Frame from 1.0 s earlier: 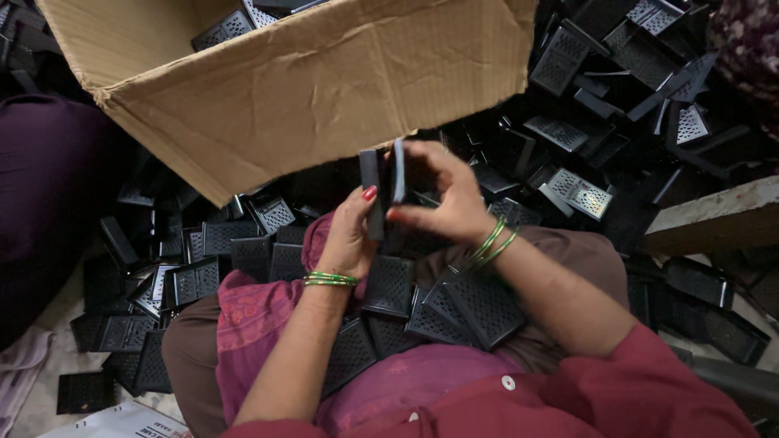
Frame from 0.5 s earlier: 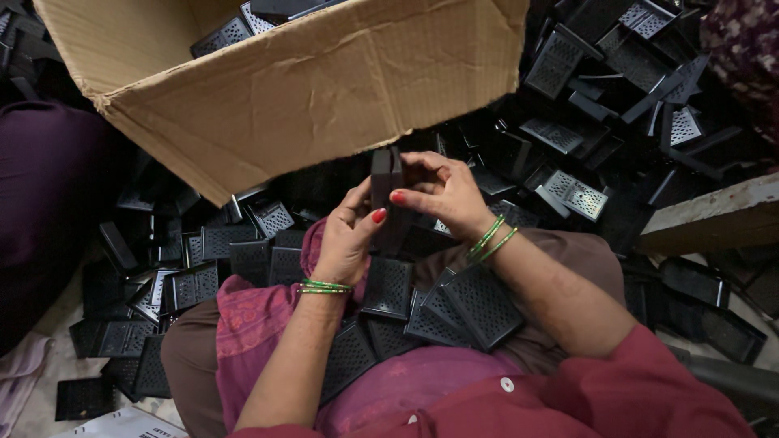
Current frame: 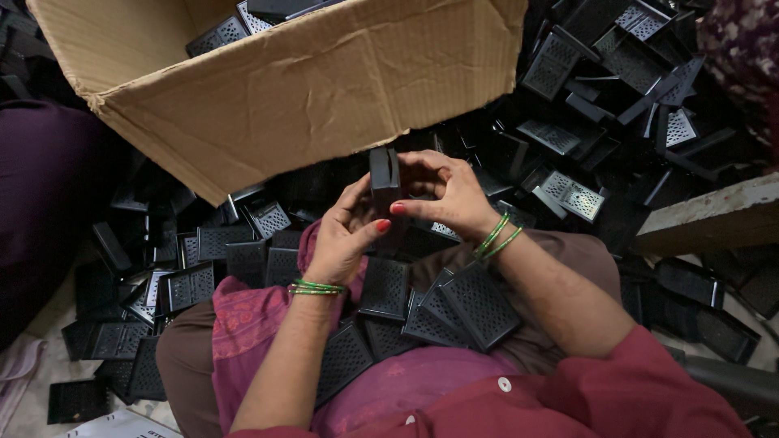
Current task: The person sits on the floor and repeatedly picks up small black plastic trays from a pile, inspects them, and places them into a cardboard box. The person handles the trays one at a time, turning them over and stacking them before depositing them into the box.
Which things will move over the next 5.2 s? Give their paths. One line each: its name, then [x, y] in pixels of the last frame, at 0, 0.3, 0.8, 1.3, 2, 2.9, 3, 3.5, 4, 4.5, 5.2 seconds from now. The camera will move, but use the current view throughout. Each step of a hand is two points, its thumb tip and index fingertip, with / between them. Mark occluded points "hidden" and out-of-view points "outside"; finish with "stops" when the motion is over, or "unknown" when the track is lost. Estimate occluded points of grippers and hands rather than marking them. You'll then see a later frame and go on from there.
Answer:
black plastic tray: [380, 183] [381, 188] [384, 195] [384, 175] [427, 186] hidden hidden hidden hidden hidden hidden
black plastic tray lid: [394, 180] [398, 185] [398, 193] [401, 178] [432, 186] hidden hidden hidden hidden hidden hidden
stack of black plastic trays: [463, 309] [463, 309] [463, 309] [463, 309] [463, 309] [469, 342] [469, 344] [475, 350] [507, 288] [500, 287] [494, 289]
black perforated plastic tray: [385, 288] [385, 288] [385, 288] [385, 288] [385, 288] [398, 323] [401, 321] [386, 322] [390, 297] [328, 301] [361, 336]
left hand: [387, 225]/[376, 171] [391, 234]/[376, 172] [393, 242]/[376, 176] [396, 225]/[396, 201] [394, 249]/[375, 226] [393, 348]/[391, 313] [397, 345]/[395, 303] [391, 339]/[398, 316] [390, 314]/[392, 287] [326, 309]/[331, 286] [363, 360]/[364, 318]
right hand: [399, 211]/[396, 164] [403, 220]/[400, 160] [408, 233]/[395, 168] [390, 209]/[403, 156] [431, 166]/[439, 169] [465, 366]/[436, 303] [470, 372]/[436, 307] [494, 374]/[426, 301] [560, 318]/[497, 222] [544, 312]/[492, 219] [533, 320]/[484, 218]

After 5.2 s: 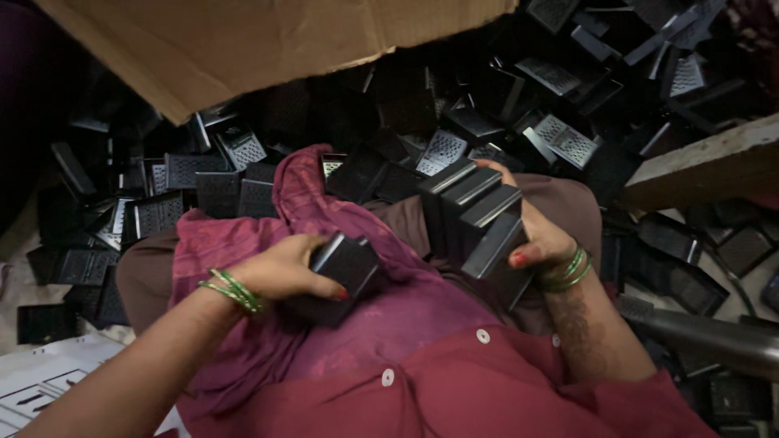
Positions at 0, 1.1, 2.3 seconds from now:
stack of black plastic trays: [477, 229] [466, 222] [461, 208]
black perforated plastic tray: [338, 273] [367, 289] hidden
black perforated plastic tray: [321, 298] [376, 299] hidden
left hand: [341, 298]/[345, 260] [350, 329]/[353, 261] outside
right hand: [513, 260]/[474, 160] [486, 234]/[466, 160] [473, 207]/[458, 155]

